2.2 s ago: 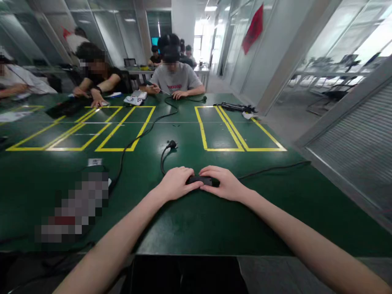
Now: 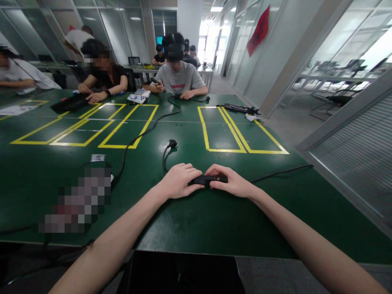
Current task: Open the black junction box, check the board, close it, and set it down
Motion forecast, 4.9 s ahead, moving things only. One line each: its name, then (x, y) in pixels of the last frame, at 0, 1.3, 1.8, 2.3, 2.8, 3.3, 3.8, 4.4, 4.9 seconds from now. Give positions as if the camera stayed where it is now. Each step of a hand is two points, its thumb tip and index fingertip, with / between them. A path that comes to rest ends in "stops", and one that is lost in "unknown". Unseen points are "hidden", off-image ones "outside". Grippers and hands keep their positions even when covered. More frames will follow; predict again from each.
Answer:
black junction box base: (207, 182) (280, 141) (263, 152) (259, 154) (260, 156) (259, 156) (253, 156) (194, 195) (194, 195)
black junction box lid: (207, 178) (278, 136) (266, 148) (263, 149) (266, 150) (265, 152) hidden hidden (195, 167)
green circuit board with power cord: hidden hidden (265, 150) (260, 151) (261, 153) (274, 148) (258, 152) (196, 189) (199, 180)
left hand: (204, 187)/(200, 180) (202, 183)/(207, 178) (201, 183)/(205, 178) (201, 183)/(204, 179) (201, 183)/(204, 179) (201, 183)/(204, 180) (201, 183)/(204, 180) (207, 198)/(196, 185) (201, 194)/(200, 175)
right hand: (207, 186)/(207, 180) (274, 140)/(287, 144) (257, 154)/(269, 148) (261, 148)/(263, 149) (272, 148)/(267, 147) (263, 147)/(267, 146) (247, 154)/(254, 153) (193, 196)/(188, 188) (198, 185)/(195, 177)

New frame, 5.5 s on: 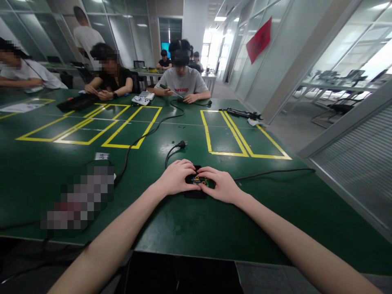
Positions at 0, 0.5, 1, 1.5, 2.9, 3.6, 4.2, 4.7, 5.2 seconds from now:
black junction box base: (195, 194) (198, 188) (199, 184) (201, 182) stops
green circuit board with power cord: (200, 181) (201, 177) (200, 174) (200, 173) (203, 173) (202, 178) stops
left hand: (200, 189)/(196, 178) (187, 175)/(189, 175) (187, 175)/(189, 175) (188, 172)/(193, 170) (192, 172)/(195, 173) (192, 177)/(195, 177) (192, 177)/(193, 180) (193, 177)/(193, 178) (193, 175)/(189, 179)
right hand: (199, 185)/(195, 180) (204, 180)/(197, 169) (203, 178)/(199, 171) (206, 176)/(197, 169) (214, 171)/(212, 174) (212, 177)/(211, 179) (212, 179)/(211, 181) (211, 178)/(214, 183) (210, 177)/(215, 182)

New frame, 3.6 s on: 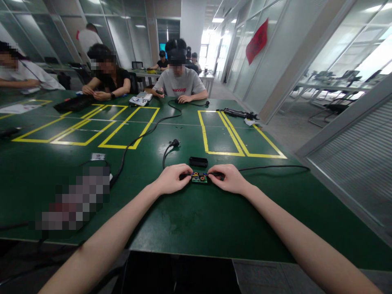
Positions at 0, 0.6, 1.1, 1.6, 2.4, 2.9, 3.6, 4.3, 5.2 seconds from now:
black junction box lid: (198, 162) (198, 162) (198, 162) (198, 162) (198, 164) (200, 166) (201, 171) (199, 174) (199, 177)
left hand: (189, 177)/(192, 176) (190, 177)/(190, 180) (191, 177)/(190, 177) (191, 175)/(187, 179) (188, 169)/(190, 163) (188, 169)/(190, 163) (188, 173)/(190, 170) (195, 176)/(196, 173) (202, 175)/(189, 179)
right hand: (209, 176)/(208, 178) (209, 178)/(208, 181) (208, 178)/(211, 183) (207, 177)/(212, 182) (206, 167)/(203, 161) (208, 172)/(203, 161) (207, 173)/(203, 171) (200, 177)/(199, 175) (200, 178)/(203, 180)

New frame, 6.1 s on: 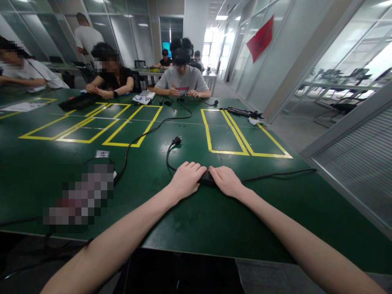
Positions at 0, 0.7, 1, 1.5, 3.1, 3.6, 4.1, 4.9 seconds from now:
black junction box base: (206, 180) (203, 174) (205, 175) (211, 187) hidden (263, 156) (257, 155) (205, 195)
black junction box lid: (206, 175) (203, 169) (204, 171) (210, 183) hidden (270, 152) hidden hidden
green circuit board with power cord: hidden hidden hidden hidden hidden (273, 149) (263, 152) (207, 176)
left hand: (195, 179)/(203, 173) (204, 177)/(202, 167) (204, 179)/(203, 172) (212, 192)/(206, 183) (201, 177)/(203, 173) (201, 175)/(203, 173) (201, 176)/(203, 174) (205, 192)/(204, 173)
right hand: (207, 168)/(211, 180) (203, 175)/(203, 169) (204, 178)/(205, 172) (217, 191)/(216, 180) unknown

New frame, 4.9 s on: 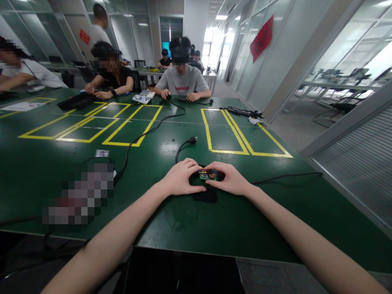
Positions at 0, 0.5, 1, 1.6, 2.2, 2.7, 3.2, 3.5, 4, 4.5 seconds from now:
black junction box base: (205, 197) (205, 197) (205, 197) (205, 197) (205, 197) (205, 197) (205, 197) (205, 197) (204, 184) (203, 182)
green circuit board with power cord: (208, 175) (205, 176) (204, 177) (203, 177) (202, 177) (202, 173) (203, 174) (203, 182) (203, 180) (202, 178)
left hand: (205, 191)/(204, 172) (204, 180)/(203, 172) (199, 178)/(197, 175) (196, 180)/(194, 176) (193, 178)/(193, 172) (193, 174)/(194, 169) (195, 176)/(191, 174) (196, 184)/(192, 182) (196, 182)/(194, 181) (192, 177)/(192, 178)
right hand: (206, 182)/(202, 173) (204, 185)/(200, 173) (203, 191)/(198, 173) (206, 186)/(198, 172) (203, 188)/(195, 171) (204, 177)/(205, 169) (212, 176)/(214, 178) (212, 184)/(215, 185) (211, 181)/(214, 179) (211, 182)/(214, 180)

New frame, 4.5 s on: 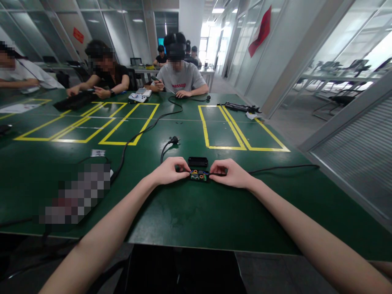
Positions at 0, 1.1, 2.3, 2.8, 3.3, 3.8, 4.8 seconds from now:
black junction box lid: (198, 162) (198, 162) (199, 162) (199, 162) (199, 166) (199, 170) (202, 169)
left hand: (189, 174)/(189, 175) (189, 173)/(187, 175) (187, 165)/(188, 166) (187, 165)/(187, 167) (188, 161)/(186, 169) (191, 167)/(190, 169) (201, 180)/(199, 168)
right hand: (208, 179)/(212, 177) (211, 172)/(210, 173) (207, 163)/(208, 160) (207, 164)/(205, 158) (208, 169)/(206, 165) (205, 173)/(202, 169) (200, 177)/(200, 174)

